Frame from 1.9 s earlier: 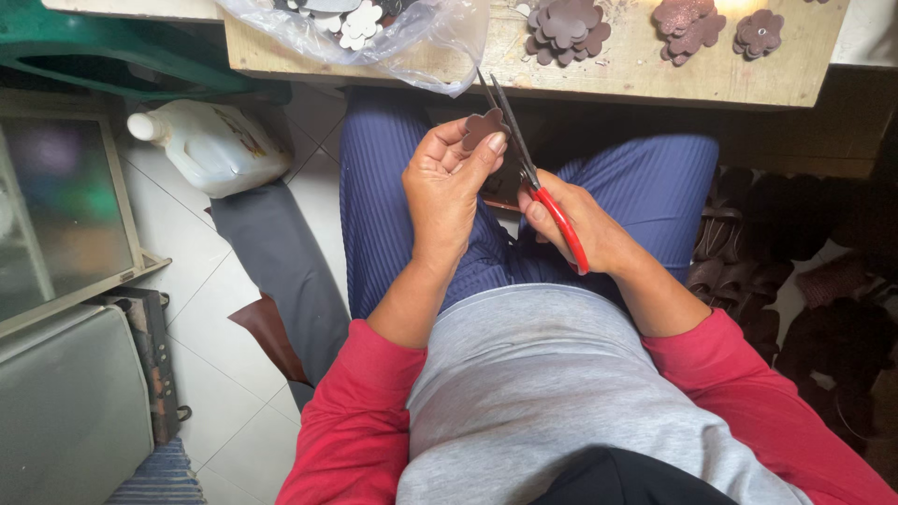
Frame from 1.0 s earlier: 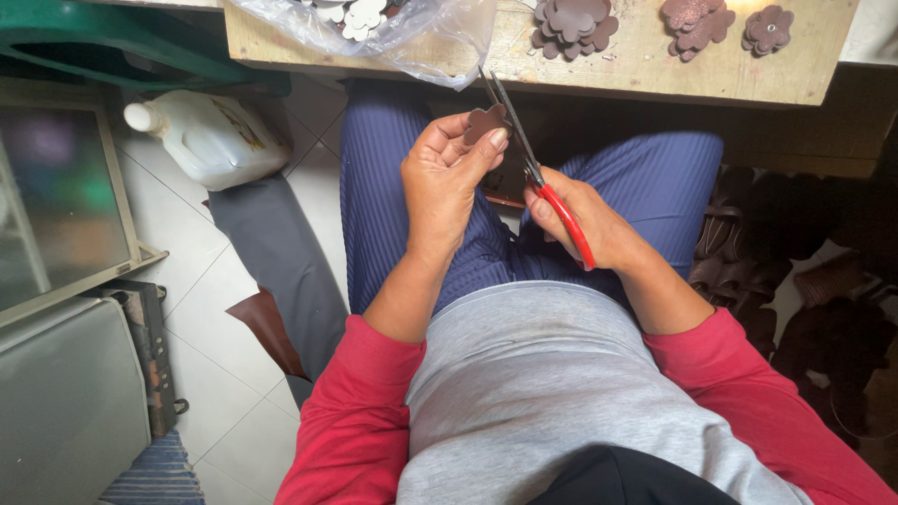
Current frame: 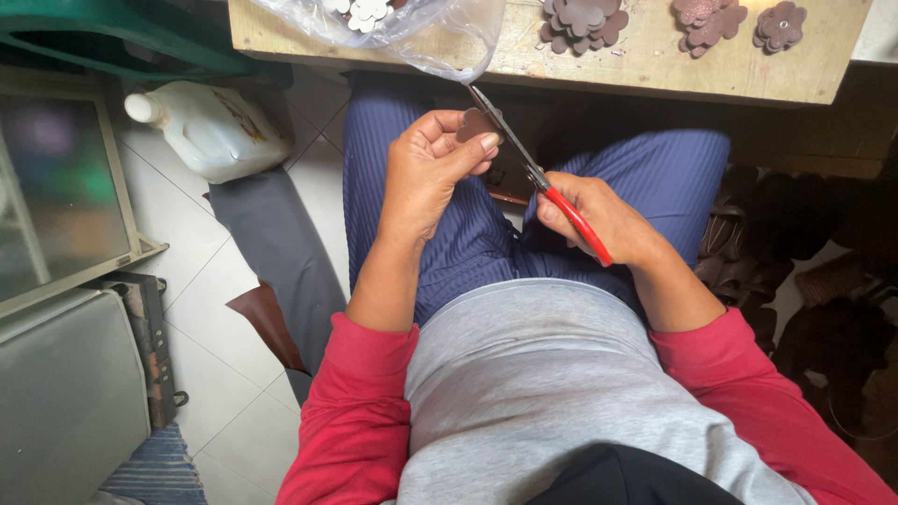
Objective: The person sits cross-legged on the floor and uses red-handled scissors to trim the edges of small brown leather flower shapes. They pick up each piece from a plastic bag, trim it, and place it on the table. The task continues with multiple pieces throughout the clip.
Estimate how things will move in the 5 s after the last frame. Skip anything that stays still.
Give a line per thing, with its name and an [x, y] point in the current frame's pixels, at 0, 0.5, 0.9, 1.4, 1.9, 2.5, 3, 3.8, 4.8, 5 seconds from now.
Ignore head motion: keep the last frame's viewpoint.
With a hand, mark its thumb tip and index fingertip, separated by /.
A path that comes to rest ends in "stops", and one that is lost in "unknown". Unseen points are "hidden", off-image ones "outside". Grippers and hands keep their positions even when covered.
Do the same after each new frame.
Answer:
small brown leather flower: [478, 128] [477, 135] [482, 124] [502, 128] [507, 133] [509, 134] [494, 133] [503, 129] [483, 122] [485, 122]
left hand: [486, 138]/[479, 121] [484, 144]/[478, 130] [475, 126]/[473, 116] [496, 127]/[495, 112] [504, 131]/[499, 119] [502, 134]/[497, 120] [491, 130]/[491, 110] [497, 127]/[490, 115] [488, 130]/[474, 93] [493, 130]/[474, 94]
right hand: [535, 207]/[546, 216] [539, 215]/[559, 221] [546, 204]/[539, 211] [539, 195]/[519, 198] [535, 196]/[533, 203] [535, 192]/[538, 205] [539, 193]/[530, 198] [534, 191]/[536, 204] [531, 196]/[525, 197] [532, 198]/[527, 202]

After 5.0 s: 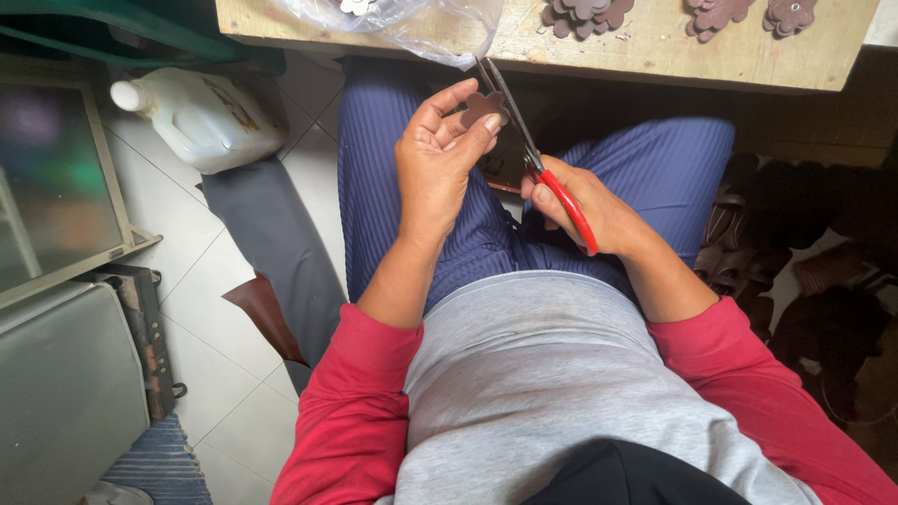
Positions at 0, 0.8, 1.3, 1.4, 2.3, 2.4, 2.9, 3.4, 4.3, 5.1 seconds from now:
small brown leather flower: [484, 111] [483, 112] [481, 116] [484, 117] [511, 120] [510, 122] [518, 123] [518, 121] [506, 127] [504, 123]
left hand: [493, 119]/[473, 82] [490, 122]/[476, 93] [472, 109]/[478, 96] [477, 110]/[480, 99] [501, 118]/[497, 106] [503, 119]/[497, 107] [516, 123]/[510, 109] [518, 124]/[510, 110] [503, 125]/[500, 110] [502, 122]/[496, 101]

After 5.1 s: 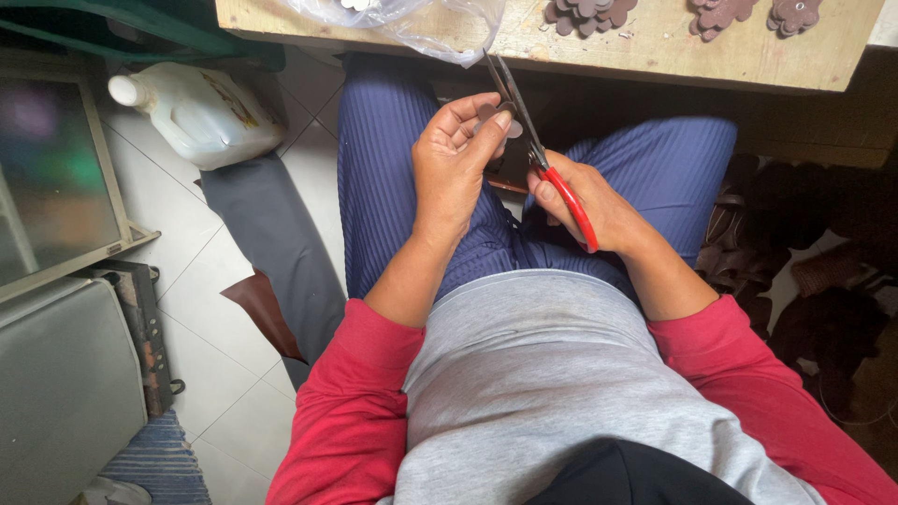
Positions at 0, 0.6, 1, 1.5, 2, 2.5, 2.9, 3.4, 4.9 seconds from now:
small brown leather flower: [505, 121] [501, 119] [483, 120] [491, 114] [483, 114] [477, 111] [471, 112] [476, 101] [477, 106]
left hand: [503, 119]/[497, 99] [501, 117]/[495, 101] [489, 113]/[490, 98] [496, 114]/[490, 98] [496, 113]/[490, 99] [491, 113]/[482, 95] [480, 108]/[475, 96] [487, 112]/[473, 77] [492, 120]/[480, 85]

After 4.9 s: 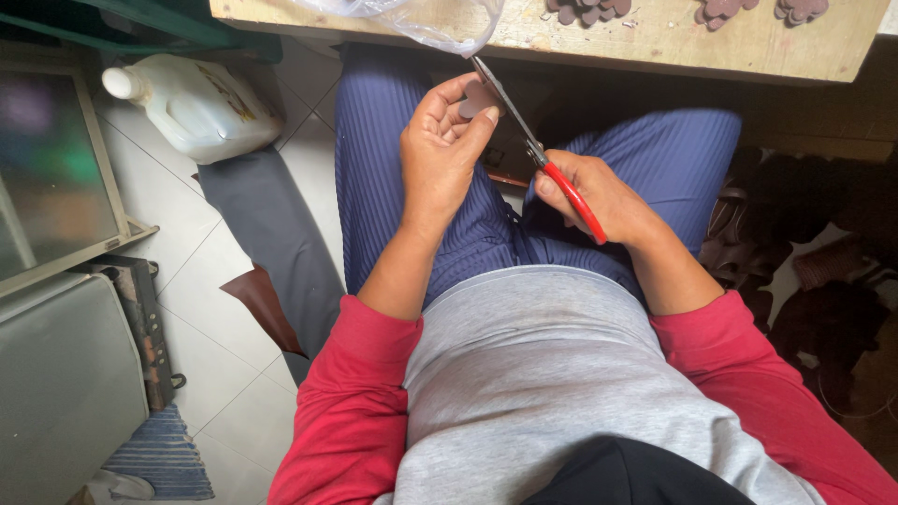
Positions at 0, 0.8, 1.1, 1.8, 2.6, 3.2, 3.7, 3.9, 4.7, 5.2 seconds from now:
small brown leather flower: [477, 98] [475, 96] [477, 93] [475, 84] [500, 101] [506, 102] [514, 107] [510, 109] [508, 108] [515, 110]
left hand: [492, 112]/[480, 76] [477, 105]/[454, 64] [479, 103]/[459, 68] [471, 95]/[457, 86] [495, 111]/[491, 95] [496, 107]/[498, 99] [513, 115]/[512, 107] [510, 110]/[512, 108] [501, 104]/[500, 100] [512, 112]/[509, 106]

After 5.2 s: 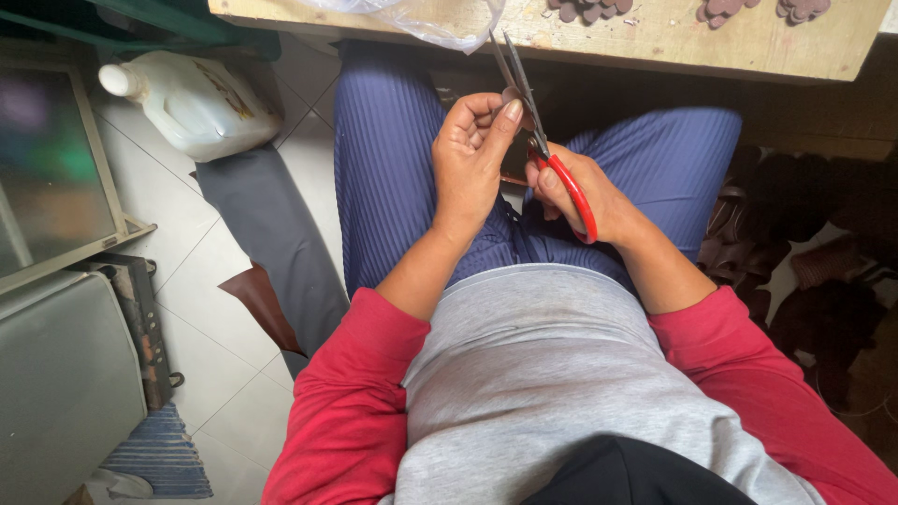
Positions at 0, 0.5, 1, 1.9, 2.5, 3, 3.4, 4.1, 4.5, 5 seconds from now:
red-handled scissors: [542, 144] [541, 145] [540, 148] [534, 147] [536, 146] [537, 148] [541, 146] [567, 79] [566, 84] [563, 93]
small brown leather flower: [515, 108] [512, 108] [512, 108] [494, 104] [500, 119] [493, 120] [477, 104] [523, 14] [525, 21] [519, 27]
left hand: [512, 110]/[510, 104] [510, 108]/[507, 100] [509, 108]/[506, 98] [488, 98]/[489, 93] [502, 109]/[501, 101] [496, 108]/[496, 101] [486, 96]/[488, 85] [543, 23]/outside [543, 31]/[531, 3] [536, 35]/[527, 4]
right hand: [541, 172]/[535, 185] [535, 171]/[541, 184] [540, 173]/[535, 183] [529, 174]/[536, 186] [531, 171]/[533, 182] [536, 176]/[532, 181] [537, 172]/[534, 181] [569, 122]/[532, 122] [568, 120]/[539, 132] [561, 120]/[545, 142]

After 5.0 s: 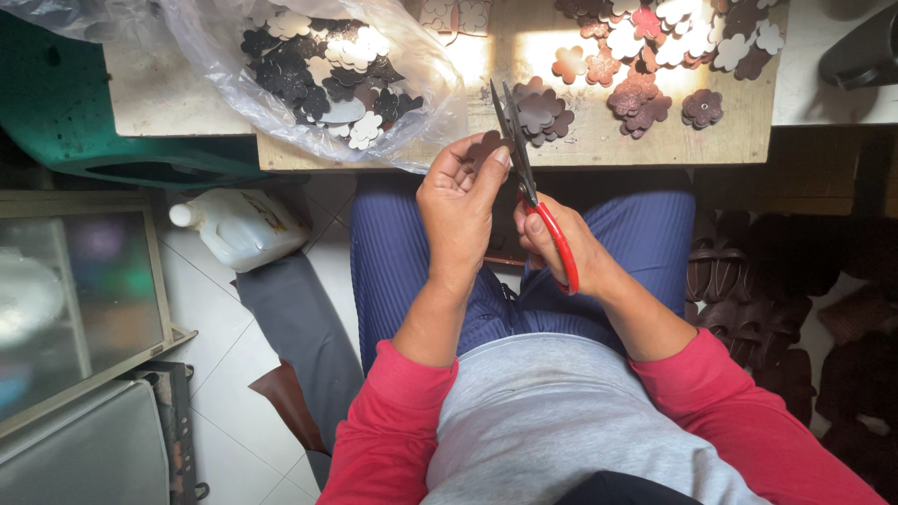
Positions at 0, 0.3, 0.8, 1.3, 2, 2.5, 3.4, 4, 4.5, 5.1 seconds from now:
red-handled scissors: [530, 192] [528, 198] [525, 203] [526, 208] [520, 214] stops
small brown leather flower: [487, 150] [481, 151] [475, 151] [469, 158] [473, 170] [477, 169] [474, 166] stops
left hand: [500, 155]/[491, 135] [494, 155]/[487, 137] [482, 154]/[476, 137] [478, 163]/[467, 142] [477, 175]/[468, 155] stops
right hand: [530, 214]/[524, 231] [527, 220]/[528, 236] [523, 226]/[530, 245] [528, 231]/[519, 243] [517, 240]/[513, 245] [520, 242]/[520, 252] [524, 240]/[515, 250] [522, 234]/[521, 251] stops

